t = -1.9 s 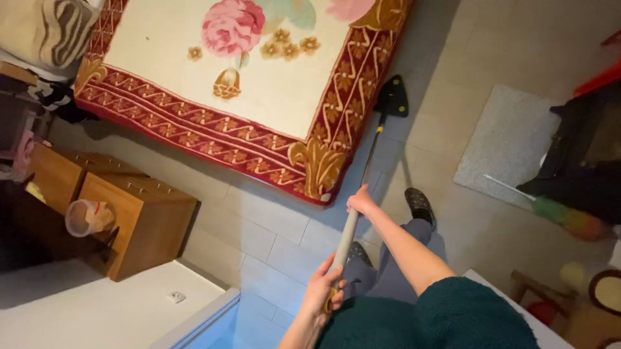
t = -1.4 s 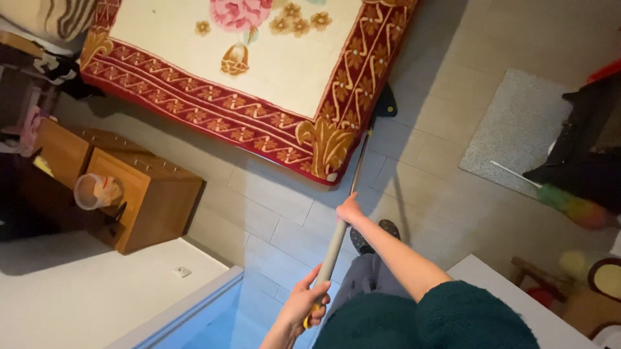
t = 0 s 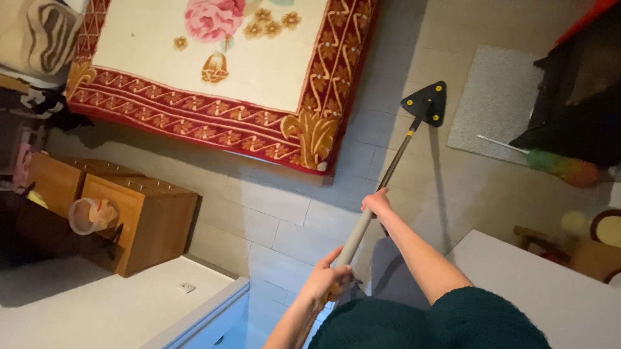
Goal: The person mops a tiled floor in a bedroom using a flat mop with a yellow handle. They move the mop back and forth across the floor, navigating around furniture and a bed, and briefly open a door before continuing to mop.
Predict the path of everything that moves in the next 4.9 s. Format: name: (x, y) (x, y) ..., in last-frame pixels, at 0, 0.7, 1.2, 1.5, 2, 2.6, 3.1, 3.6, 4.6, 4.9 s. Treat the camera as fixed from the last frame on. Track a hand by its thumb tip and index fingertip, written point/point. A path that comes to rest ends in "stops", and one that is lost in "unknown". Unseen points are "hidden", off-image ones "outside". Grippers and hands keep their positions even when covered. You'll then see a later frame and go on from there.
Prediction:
triangular flat mop with grey and yellow handle: (384, 182) (323, 225) (351, 224) (379, 225) (345, 247) (293, 272) (292, 288) (352, 257) (484, 193) (505, 186)
left hand: (349, 268)/(345, 247) (304, 330)/(299, 304) (307, 318)/(306, 295) (331, 309)/(335, 285) (287, 341)/(290, 316) outside outside (269, 340)/(285, 302) (408, 215)/(413, 196) (442, 197)/(445, 182)
right hand: (366, 205)/(387, 189) (316, 249)/(334, 221) (334, 242)/(357, 220) (356, 237)/(374, 226) (326, 262)/(340, 245) (283, 290)/(305, 263) (276, 304)/(301, 280) (329, 253)/(353, 248) (436, 194)/(454, 201) (456, 189)/(470, 197)

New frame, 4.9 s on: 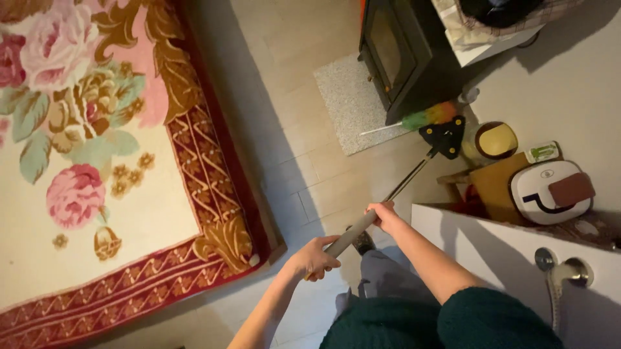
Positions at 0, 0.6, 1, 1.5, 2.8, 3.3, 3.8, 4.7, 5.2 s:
triangular flat mop with grey and yellow handle: (390, 197) (389, 193) (386, 192) (419, 195) (372, 159) (348, 143) (354, 153) (359, 165) (339, 171)
white door with metal handle: (524, 276) (524, 276) (524, 276) (524, 276) (482, 328) outside outside outside outside
left hand: (338, 266)/(338, 242) (327, 253)/(328, 228) (325, 234)/(330, 223) (369, 244)/(369, 245) (322, 173)/(315, 177) (294, 161)/(289, 162) (302, 172)/(297, 172) (298, 180)/(297, 176) (250, 180)/(247, 166)
right hand: (367, 210)/(384, 205) (356, 206)/(362, 207) (367, 190)/(363, 200) (393, 205)/(393, 206) (440, 238)/(447, 233) (360, 266)/(365, 264) (297, 315)/(307, 312) (350, 155)/(341, 150) (328, 158)/(329, 162)

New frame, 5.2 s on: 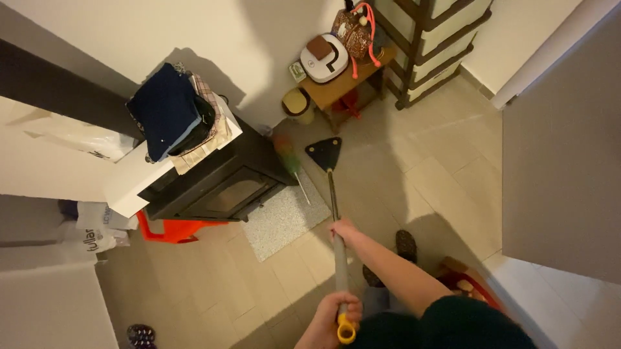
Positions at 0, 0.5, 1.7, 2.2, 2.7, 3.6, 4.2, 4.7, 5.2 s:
triangular flat mop with grey and yellow handle: (336, 215) (363, 211) (369, 184) (374, 208) (418, 191) (467, 146) (469, 186) (406, 196) (375, 197)
left hand: (359, 300)/(346, 304) (380, 302)/(368, 300) (389, 262)/(374, 264) (373, 302)/(359, 297) (415, 277)/(401, 270) (474, 224)/(459, 225) (457, 269)/(441, 262) (391, 273)/(384, 269) (379, 285)/(368, 281)
right hand: (329, 230)/(333, 229) (359, 225)/(360, 224) (362, 198)/(363, 200) (363, 224)/(365, 223) (406, 204)/(409, 206) (454, 162)/(466, 149) (451, 201)/(467, 190) (395, 209)/(407, 195) (365, 221)/(380, 197)

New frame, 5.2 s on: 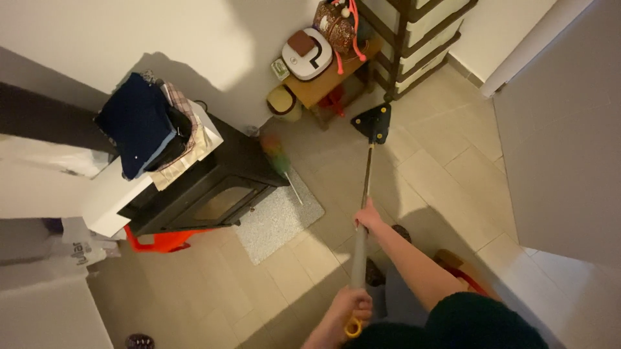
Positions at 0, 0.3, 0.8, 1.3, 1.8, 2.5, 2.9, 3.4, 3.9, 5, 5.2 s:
triangular flat mop with grey and yellow handle: (365, 202) (379, 216) (413, 242) (361, 247) (337, 221) (329, 216) (322, 223) (360, 237) (315, 248) (323, 209) (354, 207)
left hand: (371, 298)/(360, 294) (364, 317)/(357, 305) (366, 339)/(364, 324) outside/(314, 333) (327, 318)/(321, 326) (306, 283)/(306, 290) (257, 265)/(261, 282) (294, 246)/(295, 263) (262, 307)/(256, 327) (292, 206)/(293, 223) (330, 186)/(326, 205)
right hand: (356, 224)/(370, 198) (369, 234)/(384, 213) (389, 257)/(410, 243) (341, 263)/(360, 247) (323, 245)/(339, 220) (326, 203)/(325, 202) (328, 205)/(330, 205) (365, 228)/(370, 227) (321, 233)/(329, 229) outside outside

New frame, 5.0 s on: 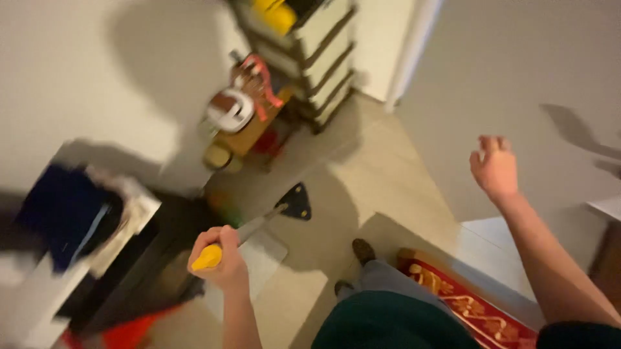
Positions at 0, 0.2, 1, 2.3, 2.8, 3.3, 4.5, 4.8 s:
triangular flat mop with grey and yellow handle: (254, 225) (279, 215) (297, 213) (249, 252) (227, 269) (241, 209) (370, 210) (403, 213)
white door with metal handle: (519, 102) (519, 102) (592, 98) (367, 62) (322, 67) (288, 45) (290, 127) (290, 127)
left hand: (226, 230)/(230, 244) (253, 204)/(254, 220) (274, 192)/(275, 204) (227, 247)/(234, 263) (213, 290)/(214, 302) (238, 230)/(246, 239) (451, 190)/(463, 201) (508, 175)/(522, 183)
right hand: (478, 154)/(480, 142) (573, 155)/(603, 128) (595, 172)/(613, 152) (303, 155)/(302, 149) (254, 118)/(249, 108) (238, 93)/(224, 87) (365, 223)/(367, 220) (399, 224)/(399, 224)

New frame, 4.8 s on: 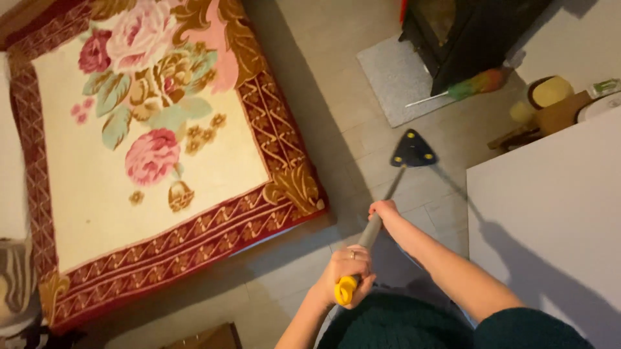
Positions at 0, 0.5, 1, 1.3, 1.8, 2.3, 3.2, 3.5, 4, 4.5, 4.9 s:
triangular flat mop with grey and yellow handle: (384, 204) (342, 182) (340, 170) (348, 200) (363, 307) (376, 323) (400, 238) (383, 248) (367, 330) outside outside
left hand: (375, 275)/(360, 283) (375, 248)/(369, 260) (373, 207)/(371, 221) (389, 254)/(388, 266) outside outside (391, 302)/(394, 316) (383, 334)/(388, 347) outside outside outside
right hand: (370, 212)/(370, 213) (338, 202)/(344, 184) (336, 186)/(341, 167) (346, 214)/(350, 189) (351, 299)/(350, 280) (360, 296)/(367, 274) (389, 234)/(405, 213) (372, 248)/(383, 224) (354, 308)/(362, 276) (383, 340)/(388, 314) (402, 333)/(406, 313)

